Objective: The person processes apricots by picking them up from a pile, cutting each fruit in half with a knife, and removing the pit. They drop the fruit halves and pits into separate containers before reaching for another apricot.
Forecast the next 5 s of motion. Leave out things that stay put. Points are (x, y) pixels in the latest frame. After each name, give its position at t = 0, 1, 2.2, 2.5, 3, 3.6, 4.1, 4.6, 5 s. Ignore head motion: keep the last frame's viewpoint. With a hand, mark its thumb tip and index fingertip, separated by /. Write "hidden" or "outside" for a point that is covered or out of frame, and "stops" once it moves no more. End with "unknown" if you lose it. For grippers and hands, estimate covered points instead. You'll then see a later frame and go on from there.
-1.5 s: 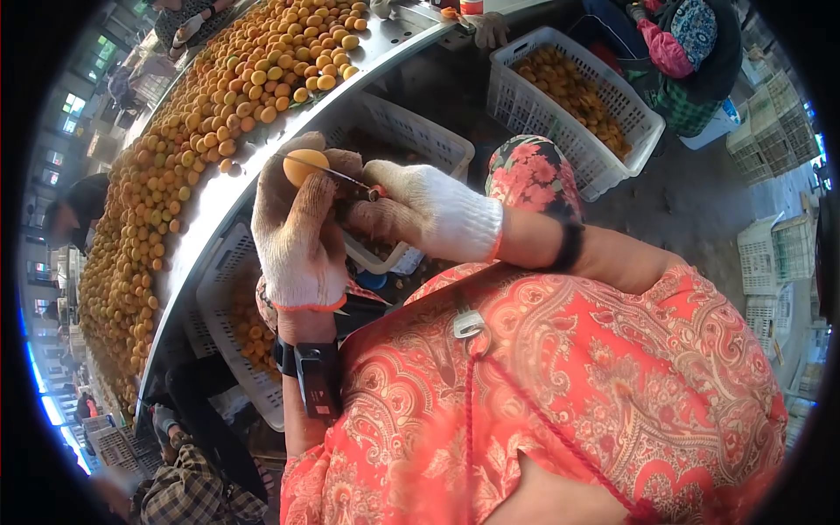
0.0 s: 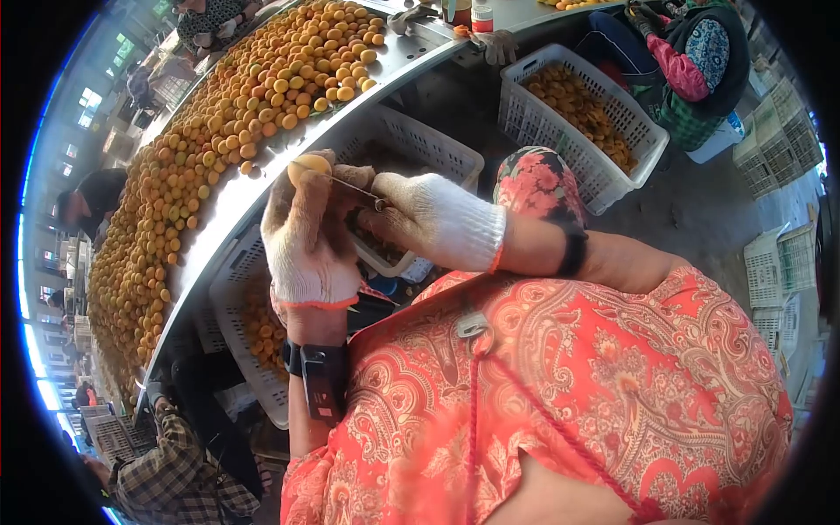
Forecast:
small knife with red handle: (357, 190) (362, 179) (393, 103) (363, 146) (346, 157) (374, 131) (394, 143) (330, 198) (327, 227)
orange apricot: (310, 169) (335, 159) (349, 160) (354, 185) (347, 192) (339, 199) (242, 271) (354, 217) (349, 233)
left hand: (309, 175)/(328, 157) (306, 161)/(352, 156) (322, 162)/(364, 139) (336, 158)/(354, 149) (342, 166)/(366, 166) (298, 180)/(345, 172) (244, 252)/(247, 244) (361, 231)/(362, 218) (357, 235)/(365, 232)
right hand: (361, 219)/(360, 199) (366, 203)/(372, 191) (377, 144)/(375, 146) (362, 165)/(373, 151) (365, 185)/(363, 165) (372, 161)/(380, 160) (388, 177)/(394, 177) (362, 217)/(353, 196) (359, 234)/(358, 217)

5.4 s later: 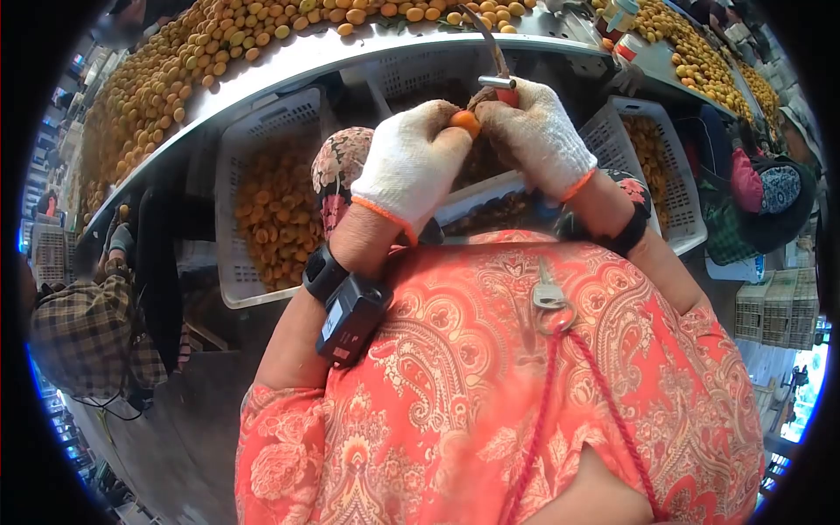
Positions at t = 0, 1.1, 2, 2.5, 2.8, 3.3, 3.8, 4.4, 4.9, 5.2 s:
small knife with red handle: (499, 63) (523, 127) (600, 86) (627, 105) (579, 100) (521, 87) (492, 90) (416, 106) (330, 71) (341, 55)
yellow apricot: (494, 26) (510, 31) (553, 52) (590, 73) (541, 64) (496, 51) (515, 54) (322, 48) (271, 61) (308, 61)
left hand: (455, 130)/(466, 125) (514, 22)/(516, 18) (609, 66)/(589, 36) (657, 108)/(638, 59) (605, 88)/(589, 39) (519, 35)/(548, 41) (523, 63)/(534, 72) (316, 150)/(261, 151) (153, 167)/(164, 100) (271, 107)/(269, 61)
right hand: (481, 107)/(480, 112) (535, 149)/(533, 152) (607, 118)/(605, 124) (630, 143)/(622, 141) (583, 146)/(590, 136) (531, 135)/(540, 108) (539, 122)/(547, 100) (389, 149)/(376, 118) (365, 150)/(347, 125) (380, 140)/(361, 109)

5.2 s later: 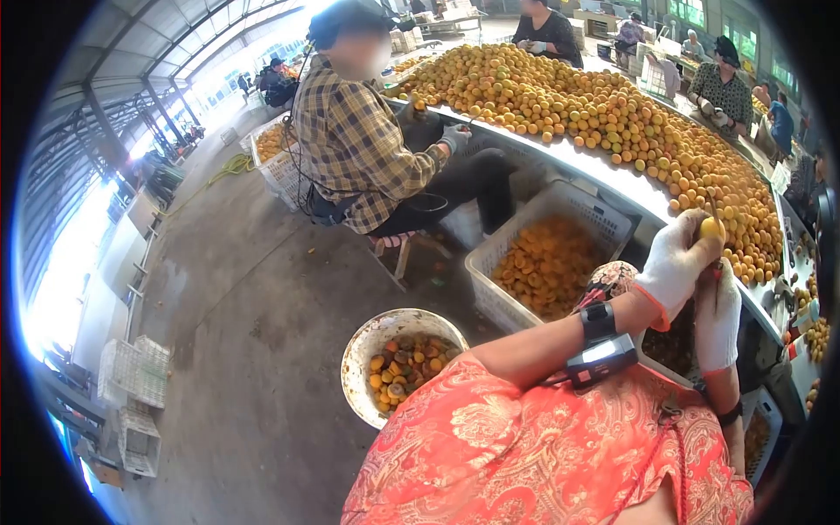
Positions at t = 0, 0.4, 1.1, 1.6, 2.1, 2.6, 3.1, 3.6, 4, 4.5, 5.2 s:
small knife with red handle: (717, 239) (712, 262) (758, 264) (731, 270) (756, 264) (742, 276) (738, 274) (745, 295) (732, 292) (748, 296) (721, 324)
yellow apricot: (710, 231) (695, 228) (703, 266) (707, 292) (730, 279) (695, 313) (703, 301) (709, 288) (722, 288) (723, 307) hidden
left hand: (714, 239)/(715, 226) (686, 214)/(700, 225) (734, 276)/(741, 265) (708, 258)/(715, 275) (725, 280)/(724, 287) (708, 278)/(711, 300) (717, 280)/(717, 308) (716, 279)/(719, 275) (725, 284)/(727, 283) (728, 303)/(730, 304) (711, 217)/(711, 213)
right hand: (708, 272)/(705, 259) (708, 277)/(710, 258) (741, 273)/(733, 272) (731, 282)/(733, 276) (735, 282)/(730, 277) (724, 293)/(723, 282) (725, 295)/(723, 291) (740, 293)/(743, 291) (725, 305)/(722, 302) (736, 307)/(732, 308) (714, 345)/(712, 344)

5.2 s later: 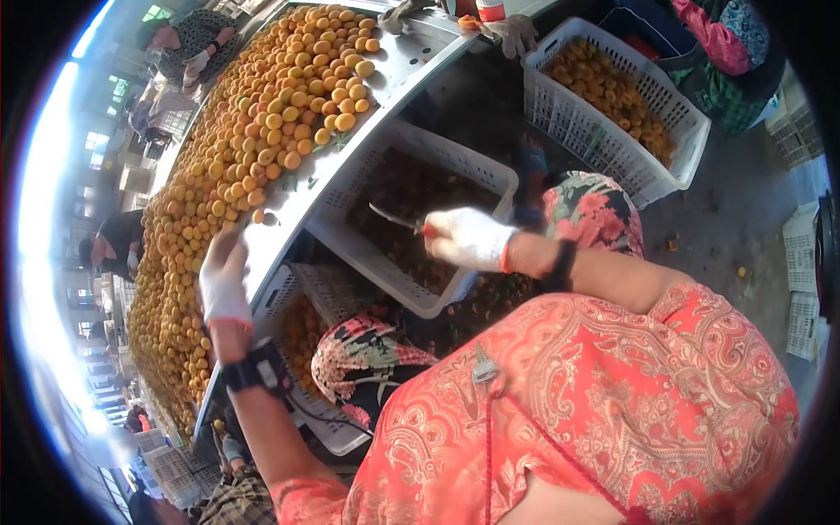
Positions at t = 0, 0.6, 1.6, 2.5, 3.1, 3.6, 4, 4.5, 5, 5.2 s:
small knife with red handle: (402, 220) (426, 202) (320, 341) (340, 321) (321, 317) (314, 291) (346, 296) (323, 272) (340, 328) (334, 335)
orange apricot: hidden hidden (281, 346) (308, 358) (309, 320) (384, 365) (358, 340) (356, 346) (375, 347) (376, 347)
left hand: (243, 244)/(241, 231) (342, 133)/(350, 129) (245, 367)/(291, 313) (281, 375)/(296, 322) (275, 339)/(298, 290) (344, 362)/(341, 307) (320, 323)/(350, 297) (308, 341)/(338, 321) (346, 311)/(362, 325) (346, 308)/(365, 329)
right hand: (431, 246)/(431, 238) (445, 223)/(452, 221) (353, 378)/(331, 336) (370, 352)/(377, 325) (341, 373)/(362, 325) (331, 347)/(333, 339) (345, 334)/(352, 328) (357, 318)/(360, 320) (373, 340)/(363, 318) (388, 346)/(377, 317)

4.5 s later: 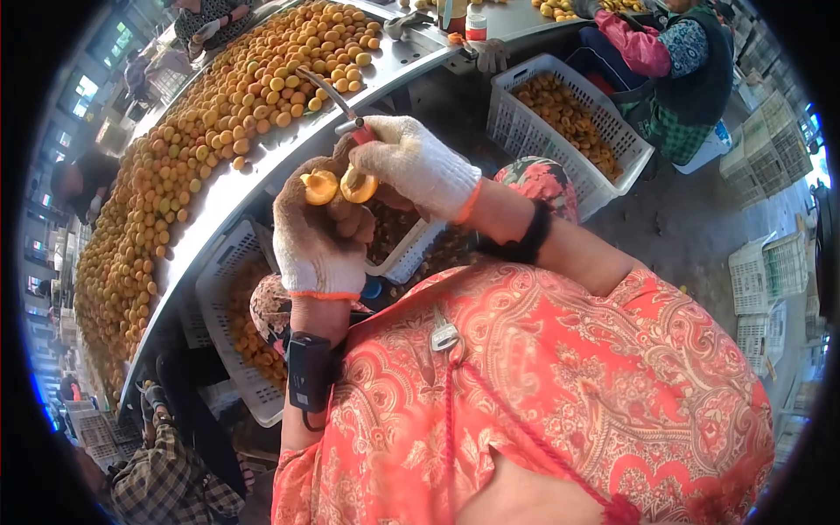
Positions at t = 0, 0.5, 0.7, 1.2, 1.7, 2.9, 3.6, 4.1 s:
small knife with red handle: (341, 108) (328, 171) (318, 185) (360, 128) (385, 141) (363, 129) (342, 165) (350, 160)
orange apricot: (337, 186) (341, 228) (341, 229) (309, 224) hidden hidden hidden hidden
orange apricot: hidden hidden hidden hidden hidden (330, 127) (314, 148) (338, 142)
left hand: (299, 175)/(329, 166) (324, 190)/(336, 201) (325, 186)/(337, 207) (304, 205)/(317, 192) (225, 158)/(224, 149) (324, 137)/(327, 116) (327, 156)/(305, 135) (330, 136)/(329, 125)
right hand: (352, 148)/(349, 160) (351, 189)/(348, 169) (359, 207)/(355, 183) (366, 158)/(370, 155) (395, 166)/(401, 167) (374, 154)/(384, 160) (358, 191)/(373, 187) (367, 188)/(383, 182)

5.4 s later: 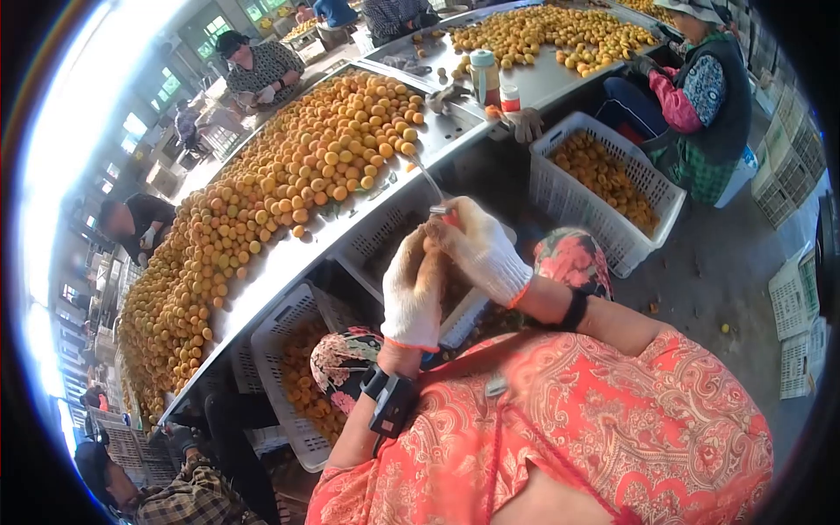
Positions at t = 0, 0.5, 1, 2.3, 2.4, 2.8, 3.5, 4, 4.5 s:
small knife with red handle: (434, 192) (425, 192) (409, 218) (381, 265) (386, 248) (403, 232) (415, 212) (399, 233) (426, 209)
orange apricot: (432, 244) hidden hidden (388, 254) (389, 257) (401, 259) (411, 254) (418, 263) (425, 270)
left hand: (436, 243)/(437, 227) (426, 236)/(420, 209) (396, 233)/(410, 224) (373, 251)/(395, 239) (376, 247)/(399, 235) (384, 258)/(393, 241) (421, 267)/(429, 258) (393, 248)/(415, 267) (421, 270)/(431, 274)
right hand: (428, 224)/(442, 215) (423, 223)/(421, 234) (409, 239)/(420, 233) (403, 282)/(404, 251) (405, 276)/(403, 245) (406, 262)/(419, 250) (420, 236)/(413, 247) (413, 270)/(411, 260) (422, 242)/(423, 251)

